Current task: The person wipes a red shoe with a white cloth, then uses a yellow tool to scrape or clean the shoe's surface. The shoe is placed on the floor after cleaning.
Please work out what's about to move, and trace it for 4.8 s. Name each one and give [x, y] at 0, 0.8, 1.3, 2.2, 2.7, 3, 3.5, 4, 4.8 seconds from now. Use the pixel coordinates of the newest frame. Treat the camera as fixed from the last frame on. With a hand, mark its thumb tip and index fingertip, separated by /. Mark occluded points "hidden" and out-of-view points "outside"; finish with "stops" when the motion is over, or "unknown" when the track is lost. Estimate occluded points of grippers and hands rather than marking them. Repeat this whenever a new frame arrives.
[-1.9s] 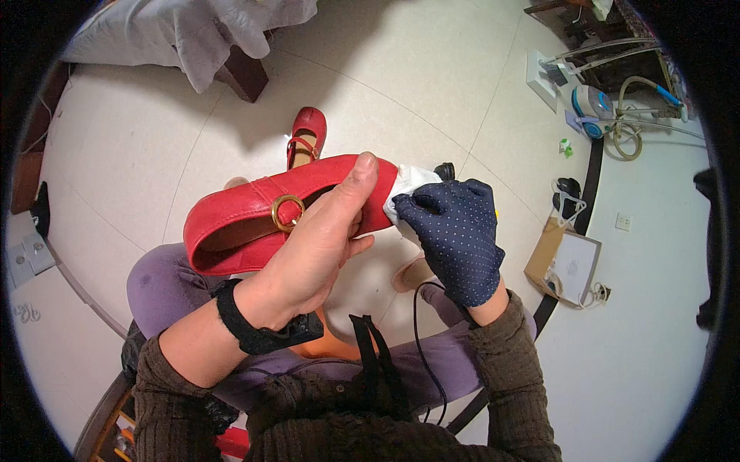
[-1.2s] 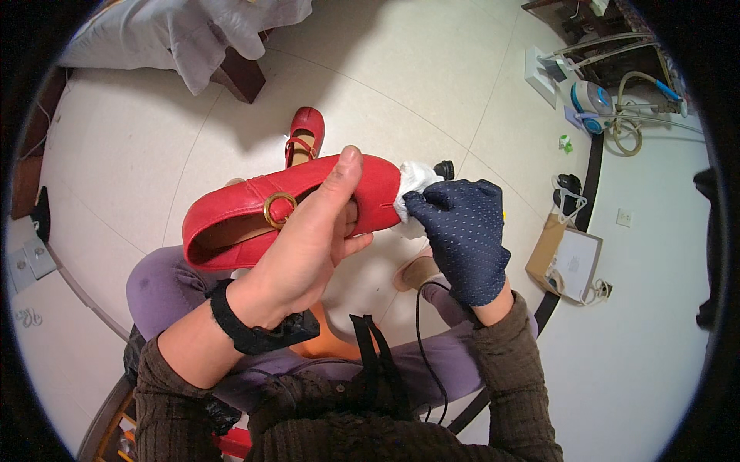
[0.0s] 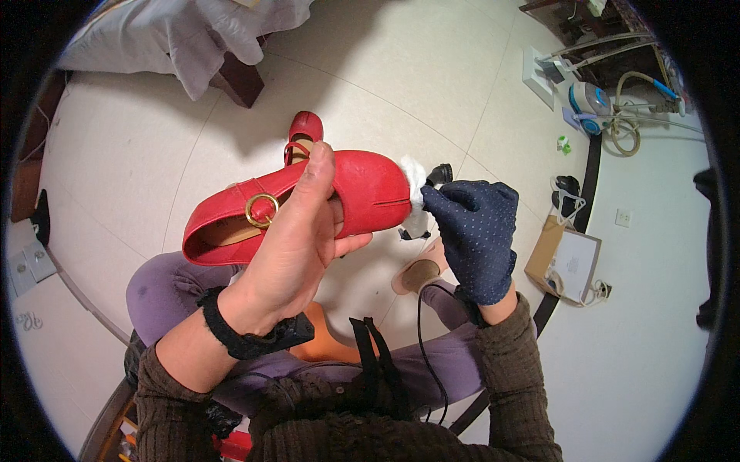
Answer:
red leather shoe with gold buckle: [289, 206] [287, 211] [289, 210] [323, 178] [313, 192] [295, 197] [294, 202] [284, 218] [287, 218]
white cloth: [415, 192] [408, 195] [410, 196] [421, 189] [424, 193] [423, 198] [422, 209] [409, 197] [409, 209]
thin yellow tool: hidden hidden hidden [451, 200] [449, 227] hidden hidden hidden hidden
left hand: [307, 133]/[376, 173] [319, 142]/[378, 174] [324, 146]/[379, 178] [267, 117]/[353, 144] [295, 129]/[363, 153] [315, 135]/[371, 160] [328, 144]/[369, 164] [362, 165]/[395, 182] [373, 159]/[397, 195]
right hand: [450, 219]/[423, 194] [432, 220]/[411, 204] [434, 218]/[411, 201] [444, 201]/[439, 185] [442, 199]/[430, 185] [430, 211]/[425, 189] [445, 214]/[433, 182] [424, 226]/[411, 211] [430, 228]/[413, 217]

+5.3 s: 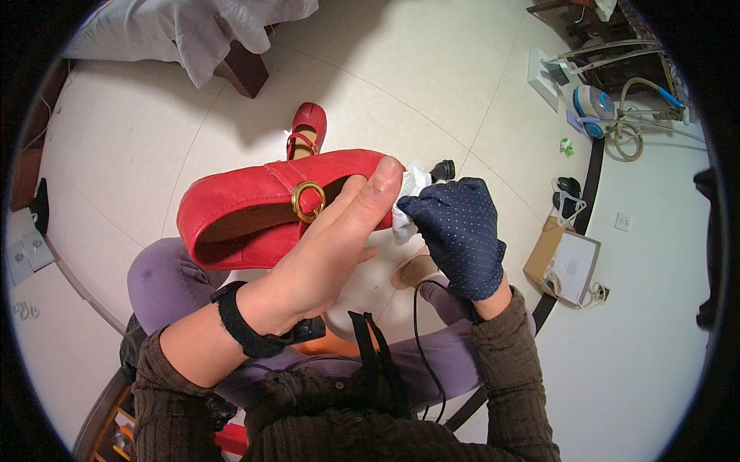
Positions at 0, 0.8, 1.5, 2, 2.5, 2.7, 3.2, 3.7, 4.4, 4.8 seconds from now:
red leather shoe with gold buckle: [289, 207] [290, 197] [290, 200] [291, 199] [325, 172] [325, 177] [310, 182] [305, 190] [299, 193] [303, 196]
white cloth: [408, 194] [419, 190] [413, 185] [409, 189] [437, 187] [446, 187] [439, 197] [431, 186] [418, 185] [418, 187]
left hand: [376, 155]/[395, 176] [356, 141]/[389, 166] [382, 160]/[396, 168] [373, 158]/[392, 175] [282, 96]/[387, 138] [282, 94]/[387, 136] [310, 112]/[386, 150] [344, 136]/[386, 161] [350, 142]/[390, 168] [366, 154]/[391, 172]
right hand: [424, 222]/[405, 212] [435, 212]/[418, 203] [422, 219]/[404, 209] [424, 218]/[408, 209] [437, 209]/[428, 203] [450, 202]/[446, 185] [455, 210]/[452, 185] [444, 207]/[433, 188] [427, 212]/[417, 193] [427, 216]/[419, 194]

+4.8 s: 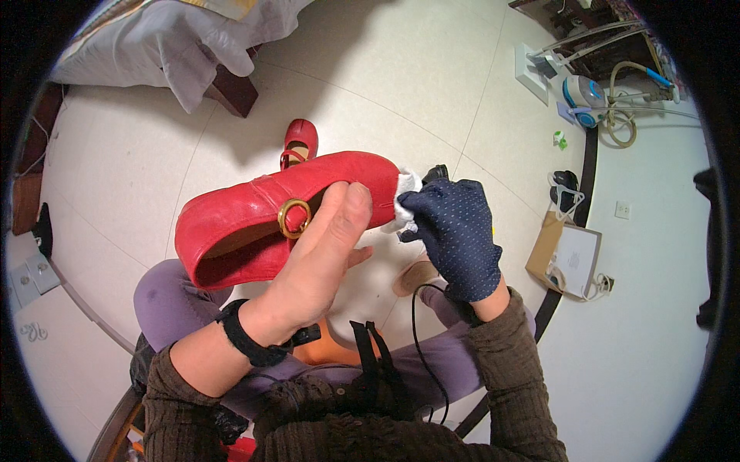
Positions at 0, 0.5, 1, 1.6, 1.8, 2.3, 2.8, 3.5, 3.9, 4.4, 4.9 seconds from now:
red leather shoe with gold buckle: [289, 216] [290, 218] [286, 217] [290, 216] [288, 214] [312, 200] [306, 202] [295, 217] [291, 223] [291, 220] [285, 215]
white cloth: [405, 196] [398, 198] [403, 200] [412, 201] [411, 199] [433, 200] [432, 206] [415, 207] [408, 221] [413, 217] [401, 205]
thin yellow tool: [493, 231] [489, 234] [492, 234] hidden hidden hidden [469, 239] hidden hidden hidden [416, 208]
left hand: [341, 173]/[374, 185] [344, 183]/[375, 195] [337, 176]/[371, 181] [337, 178]/[369, 172] [324, 167]/[368, 168] [288, 136]/[369, 160] [305, 142]/[376, 161] [345, 172]/[379, 191] [354, 168]/[388, 183] [368, 163]/[388, 213] [355, 153]/[376, 179]
right hand: [416, 224]/[406, 204] [410, 226]/[399, 207] [416, 219]/[405, 200] [429, 211]/[415, 196] [425, 206]/[412, 195] [446, 194]/[439, 182] [445, 200]/[436, 166] [422, 220]/[415, 199] [418, 215]/[411, 196] [420, 213]/[422, 207] [419, 219]/[413, 205]

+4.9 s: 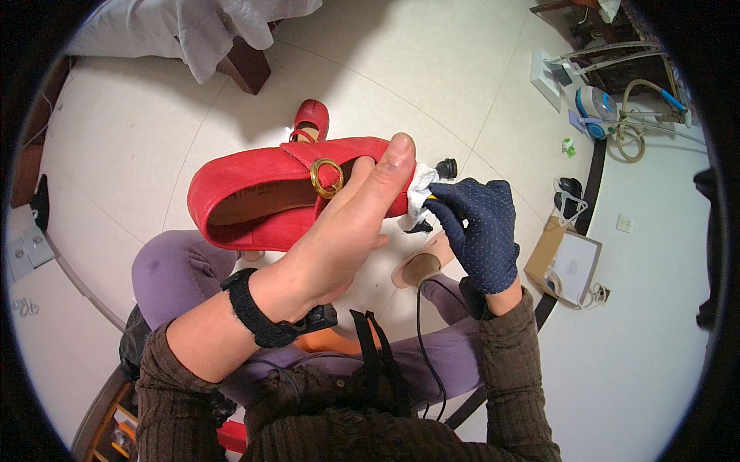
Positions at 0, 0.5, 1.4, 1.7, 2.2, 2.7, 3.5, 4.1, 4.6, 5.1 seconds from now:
red leather shoe with gold buckle: [301, 192] [298, 192] [303, 190] [301, 188] [302, 189] [303, 189] [307, 189] [311, 190] [347, 183] [349, 180]
white cloth: [417, 193] [420, 194] [415, 190] [422, 185] [423, 185] [422, 185] [417, 186] [418, 190] [435, 187] [452, 184]
thin yellow tool: [432, 198] [432, 197] [425, 197] [435, 192] [435, 191] [434, 192] [428, 193] hidden hidden [480, 207]
left hand: [386, 133]/[396, 164] [401, 137]/[402, 193] [391, 146]/[397, 153] [382, 138]/[392, 154] [381, 137]/[400, 157] [384, 139]/[396, 157] [390, 149]/[390, 157] [388, 151]/[398, 164] [331, 102]/[405, 149] [332, 109]/[401, 159]
right hand: [434, 209]/[430, 194] [440, 213]/[432, 197] [434, 209]/[428, 198] [441, 202]/[439, 194] [443, 205]/[439, 194] [438, 203]/[437, 191] [434, 202]/[431, 192] [434, 205]/[433, 194] [449, 198]/[445, 189] [469, 209]/[467, 193]

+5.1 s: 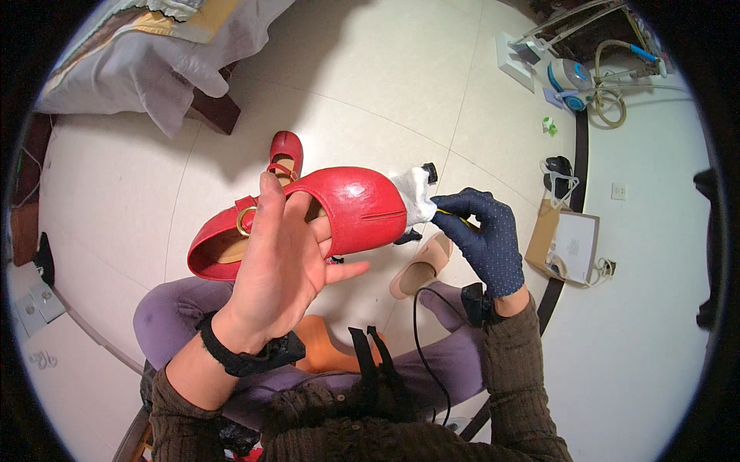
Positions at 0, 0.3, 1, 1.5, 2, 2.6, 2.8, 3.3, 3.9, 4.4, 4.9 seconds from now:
red leather shoe with gold buckle: [298, 222] [297, 227] [286, 240] [290, 235] [285, 236] [285, 237] [283, 235] [297, 229] [280, 227] [288, 230] [307, 233]
white cloth: [416, 196] [411, 209] [406, 209] [405, 208] [398, 209] [394, 213] [397, 211] [411, 211] [417, 216] [413, 238] [411, 232]
thin yellow tool: [449, 214] [432, 217] [423, 220] [421, 219] [413, 218] [407, 223] [412, 221] [423, 215] [450, 244] hidden hidden
left hand: [263, 164]/[351, 187] [264, 166]/[357, 192] [277, 167]/[364, 197] [266, 165]/[360, 190] [273, 169]/[361, 193] [276, 174]/[361, 198] [275, 176]/[358, 196] [283, 179]/[356, 191] [277, 170]/[361, 181] [265, 162]/[360, 187] [295, 164]/[367, 200]
right hand: [437, 218]/[434, 202] [427, 226]/[426, 211] [425, 229]/[419, 218] [423, 228]/[419, 217] [415, 229]/[415, 218] [411, 231]/[407, 219] [412, 232]/[411, 220] [422, 224]/[418, 212] [431, 218]/[420, 214] [437, 233]/[420, 214] [432, 238]/[415, 218]

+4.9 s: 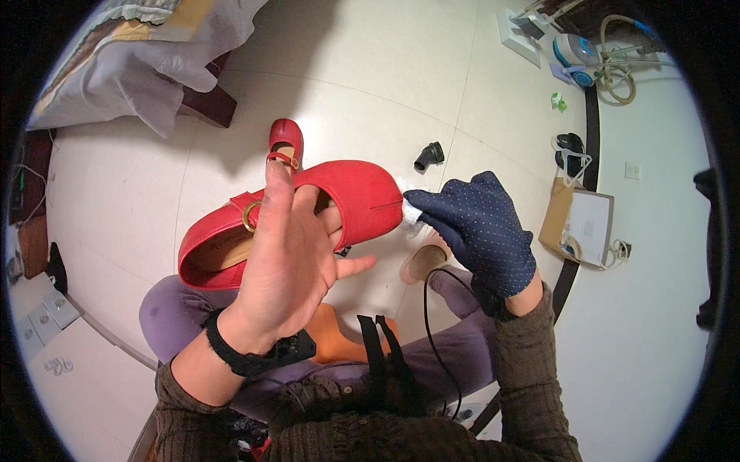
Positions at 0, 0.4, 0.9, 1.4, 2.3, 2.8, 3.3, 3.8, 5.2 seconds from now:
red leather shoe with gold buckle: [290, 223] [278, 228] [282, 234] [285, 232] [302, 221] [305, 216] [287, 209] [283, 213] [279, 214]
white cloth: [412, 215] [396, 213] [392, 221] [398, 217] [406, 229] [405, 228] [401, 212] [402, 209] [396, 204]
left hand: [264, 152]/[359, 183] [269, 169]/[354, 185] [285, 179]/[364, 196] [295, 179]/[366, 195] [332, 201]/[350, 190] [344, 226]/[346, 185] [348, 227]/[339, 195] [361, 235]/[343, 199] [368, 240]/[346, 201]
right hand: [435, 221]/[416, 200] [412, 223]/[401, 204] [405, 230]/[398, 218] [413, 228]/[404, 218] [421, 234]/[414, 220] [424, 230]/[416, 219] [430, 221]/[410, 212] [422, 220]/[409, 212] [419, 219]/[406, 217]

